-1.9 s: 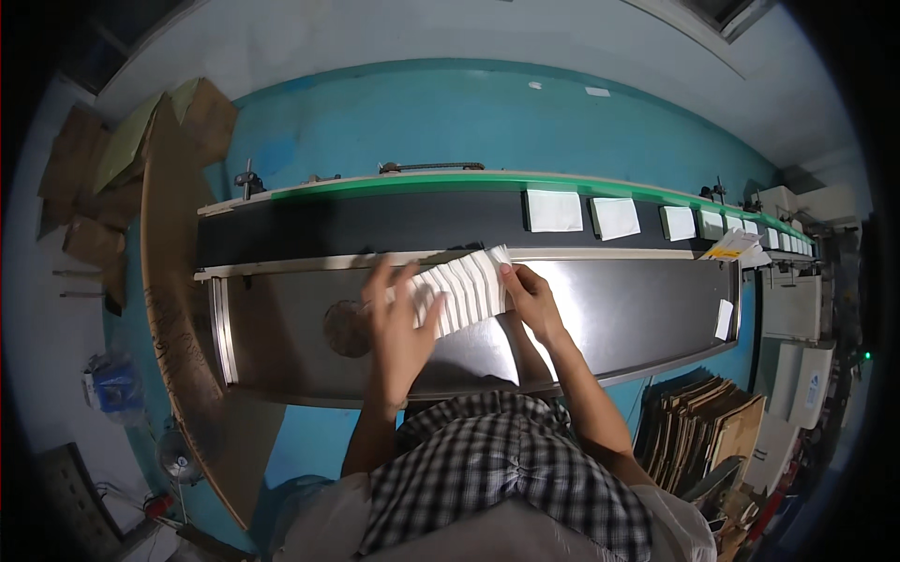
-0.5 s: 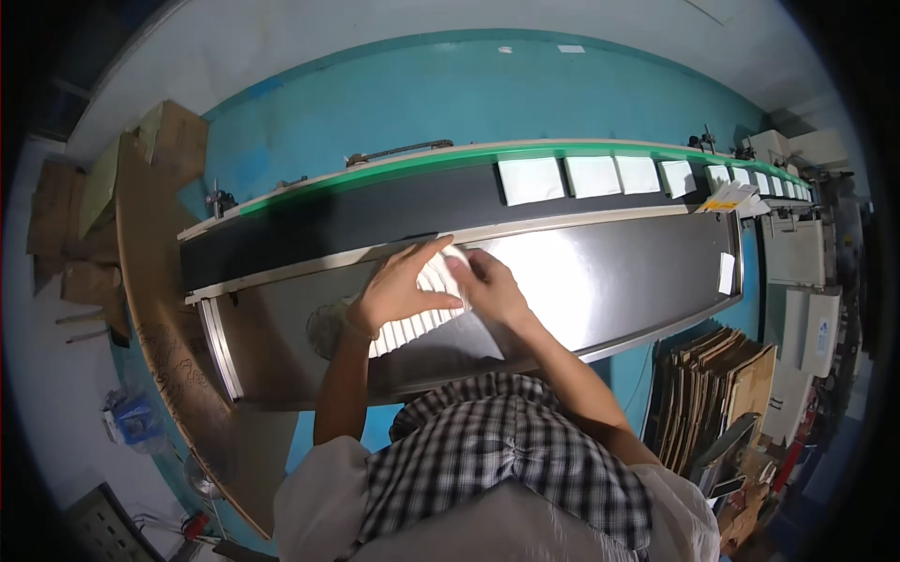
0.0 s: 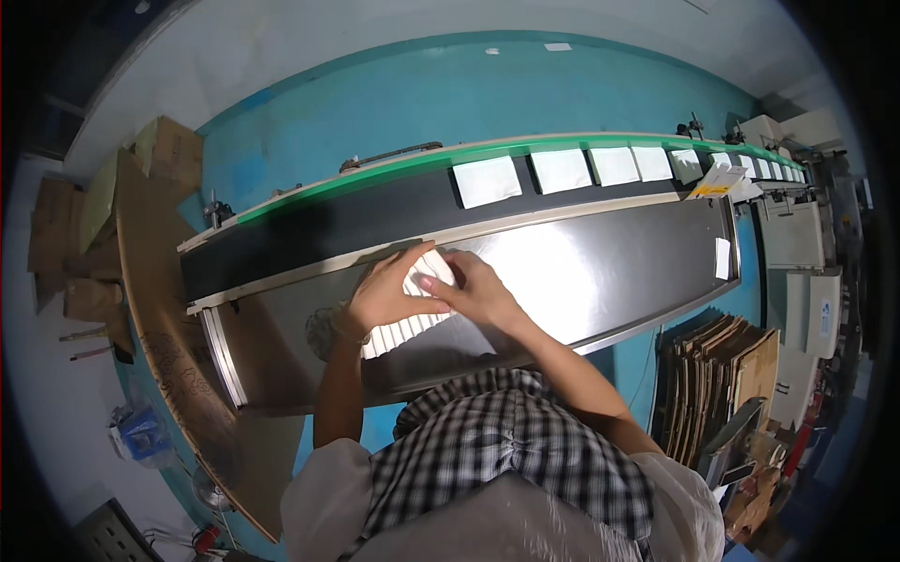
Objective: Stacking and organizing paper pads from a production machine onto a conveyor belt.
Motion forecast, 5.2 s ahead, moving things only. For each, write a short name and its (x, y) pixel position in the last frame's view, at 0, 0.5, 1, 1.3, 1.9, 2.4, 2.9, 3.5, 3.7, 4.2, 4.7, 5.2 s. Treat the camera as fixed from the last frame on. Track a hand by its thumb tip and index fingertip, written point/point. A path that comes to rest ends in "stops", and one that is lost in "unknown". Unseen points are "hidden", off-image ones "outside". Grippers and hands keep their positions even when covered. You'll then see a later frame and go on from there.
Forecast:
short stack of white paper pads: (408, 306) (395, 308) (386, 310) (371, 309) (349, 306) (331, 306) (317, 304) (328, 298) (340, 291) (337, 275) (333, 275) (319, 279)
white paper pad: (443, 270) (468, 179) (468, 179) (468, 179) (468, 179) (468, 179) (468, 179) hidden hidden hidden hidden hidden
white paper pad: hidden hidden (421, 211) (426, 186) (426, 186) (426, 186) (426, 186) (426, 186) (426, 186) hidden hidden hidden
white paper pad: hidden hidden hidden (369, 278) (379, 195) (379, 195) (379, 195) (379, 195) (379, 195) (379, 195) (379, 195) hidden
white paper pad: hidden hidden hidden hidden hidden (319, 280) (378, 191) stops
white paper pad: hidden hidden hidden hidden hidden hidden hidden (270, 283) (300, 282) (314, 210) stops
white paper pad: hidden hidden hidden hidden hidden hidden hidden hidden hidden (296, 264) (288, 219) (288, 219)
left hand: (444, 308)/(432, 243) (428, 305)/(412, 255) (415, 306)/(401, 262) (396, 311)/(383, 253) (362, 313)/(352, 267) (346, 308)/(336, 271) (319, 324)/(311, 321) (337, 319)/(309, 307) (351, 305)/(303, 275) (352, 285)/(316, 267) (332, 283)/(314, 270) (329, 288)/(300, 271)
right hand: (429, 276)/(442, 265) (428, 240)/(437, 242) (436, 221)/(433, 233) (390, 285)/(402, 280) (360, 291)/(376, 283) (354, 290)/(362, 295) (331, 290)/(344, 283) (341, 271)/(351, 274) (362, 293)/(368, 286) (353, 263)/(361, 267) (338, 262)/(352, 262) (341, 278)/(346, 282)

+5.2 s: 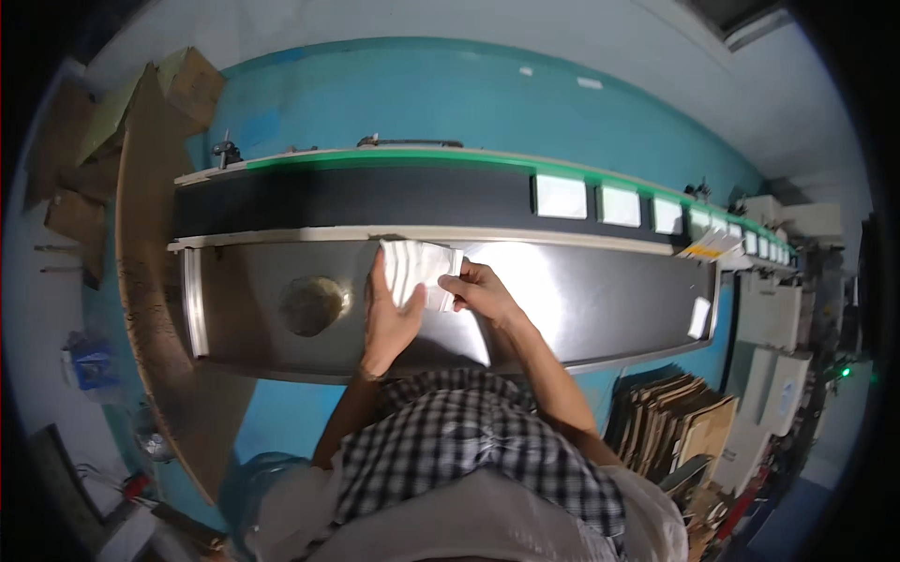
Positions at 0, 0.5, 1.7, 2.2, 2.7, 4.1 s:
white paper pad: (444, 278) (656, 214) (656, 214) (656, 214) hidden hidden
white paper pad: hidden (447, 267) (592, 214) (592, 214) (592, 214) hidden
white paper pad: hidden hidden (464, 241) (529, 200) (529, 200) hidden
left hand: (420, 287)/(380, 251) (435, 289)/(403, 253) (433, 300)/(411, 268) (406, 297)/(391, 268) (405, 304)/(401, 285) outside
right hand: (439, 278)/(440, 283) (439, 264)/(432, 264) (473, 246)/(466, 251) (461, 219)/(449, 223) (401, 309)/(403, 305) (194, 553)/(174, 554)

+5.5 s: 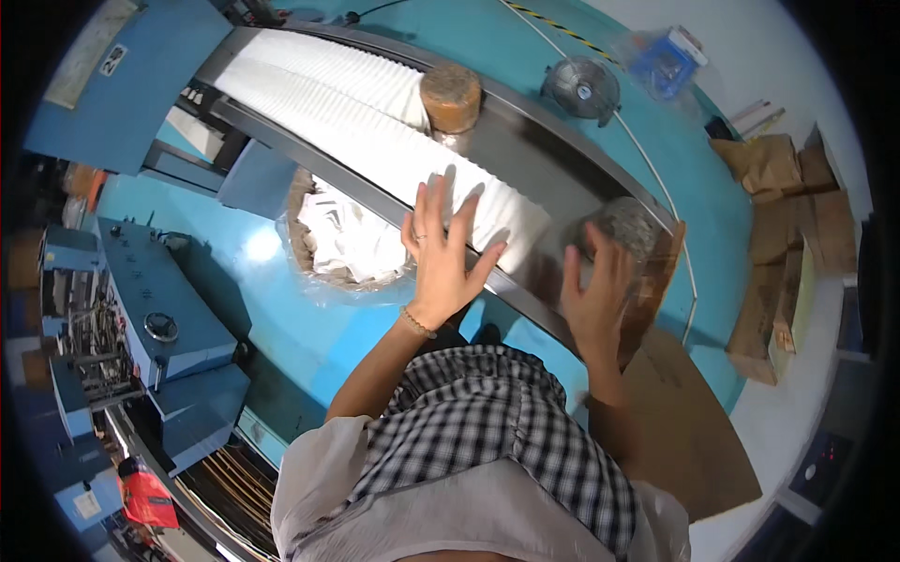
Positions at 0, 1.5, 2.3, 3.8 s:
long stack of white paper pads: (422, 176) (405, 168) (413, 157) (678, 376)
left hand: (495, 247)/(473, 199) (299, 106)/(279, 114) (333, 94)/(316, 97) (475, 119)/(516, 5)
right hand: (568, 254)/(594, 223) (496, 258)/(533, 216) (505, 198)/(536, 181) (645, 444)/(717, 460)

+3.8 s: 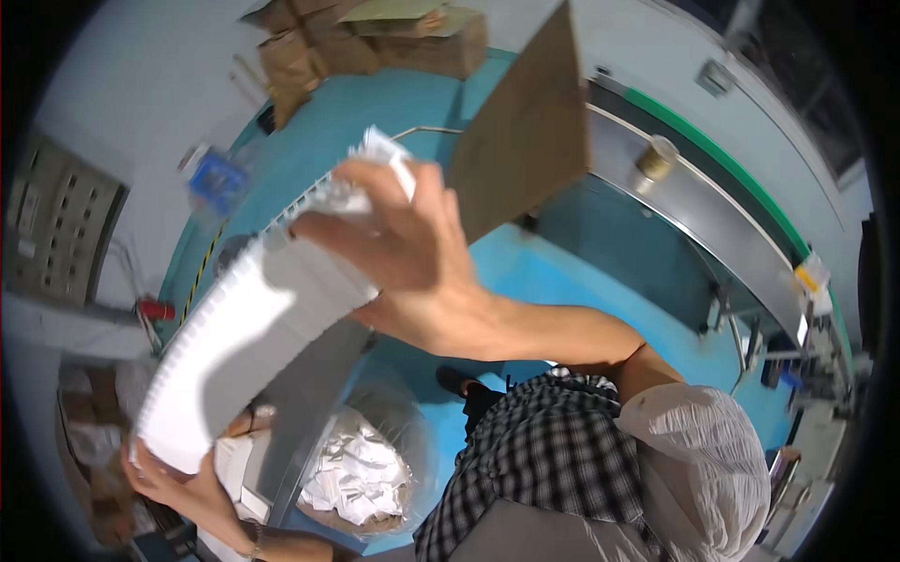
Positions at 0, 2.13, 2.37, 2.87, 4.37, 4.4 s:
long stack of white paper pads: (260, 316) (728, 212) (739, 206) (740, 203) (730, 200) (730, 201)
white paper pad: hidden (754, 262) (772, 240) (789, 244) hidden hidden
white paper pad: hidden hidden hidden (761, 246) (794, 243) (794, 243)
left hand: (194, 442)/(134, 432) (762, 254)/(757, 238) (761, 250)/(755, 234) (758, 247)/(756, 233) (750, 242)/(748, 226) (751, 242)/(748, 225)
right hand: (348, 300)/(302, 236) (757, 256)/(750, 264) (772, 244)/(764, 246) (762, 247)/(755, 253) (752, 243)/(746, 248) (751, 244)/(746, 248)

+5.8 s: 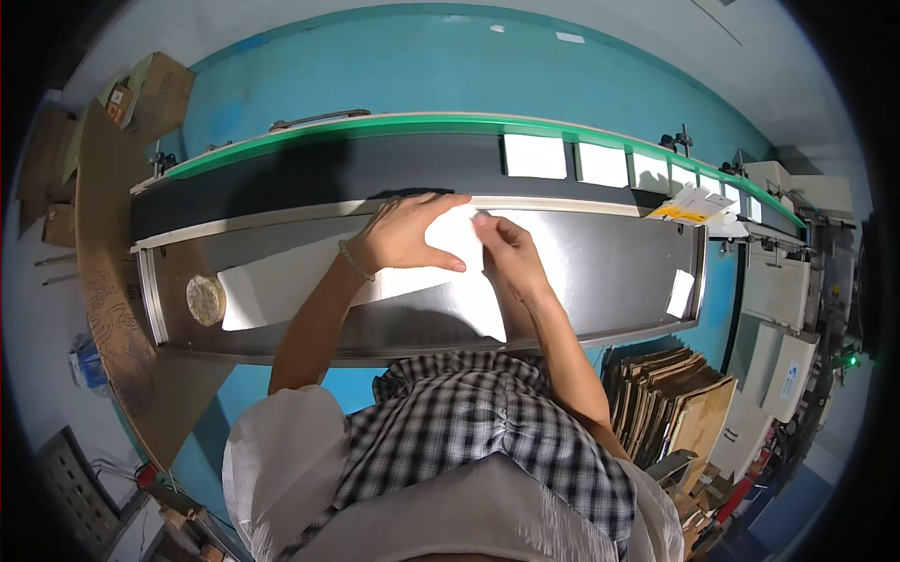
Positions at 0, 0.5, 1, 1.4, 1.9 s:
long stack of white paper pads: (347, 273) (339, 273) (337, 276) (335, 278) (327, 281)
white paper pad: hidden (484, 220) (552, 158) stops
white paper pad: hidden hidden (469, 239) (522, 158) (522, 158)
white paper pad: hidden hidden hidden (457, 238) (499, 160)
left hand: (459, 264)/(462, 201) (456, 263)/(450, 205) (444, 268)/(438, 210) (442, 268)/(436, 205) (434, 270)/(428, 214)
right hand: (476, 225)/(471, 228) (487, 221)/(484, 224) (469, 232)/(464, 241) (446, 239)/(452, 240) (454, 211)/(452, 219)

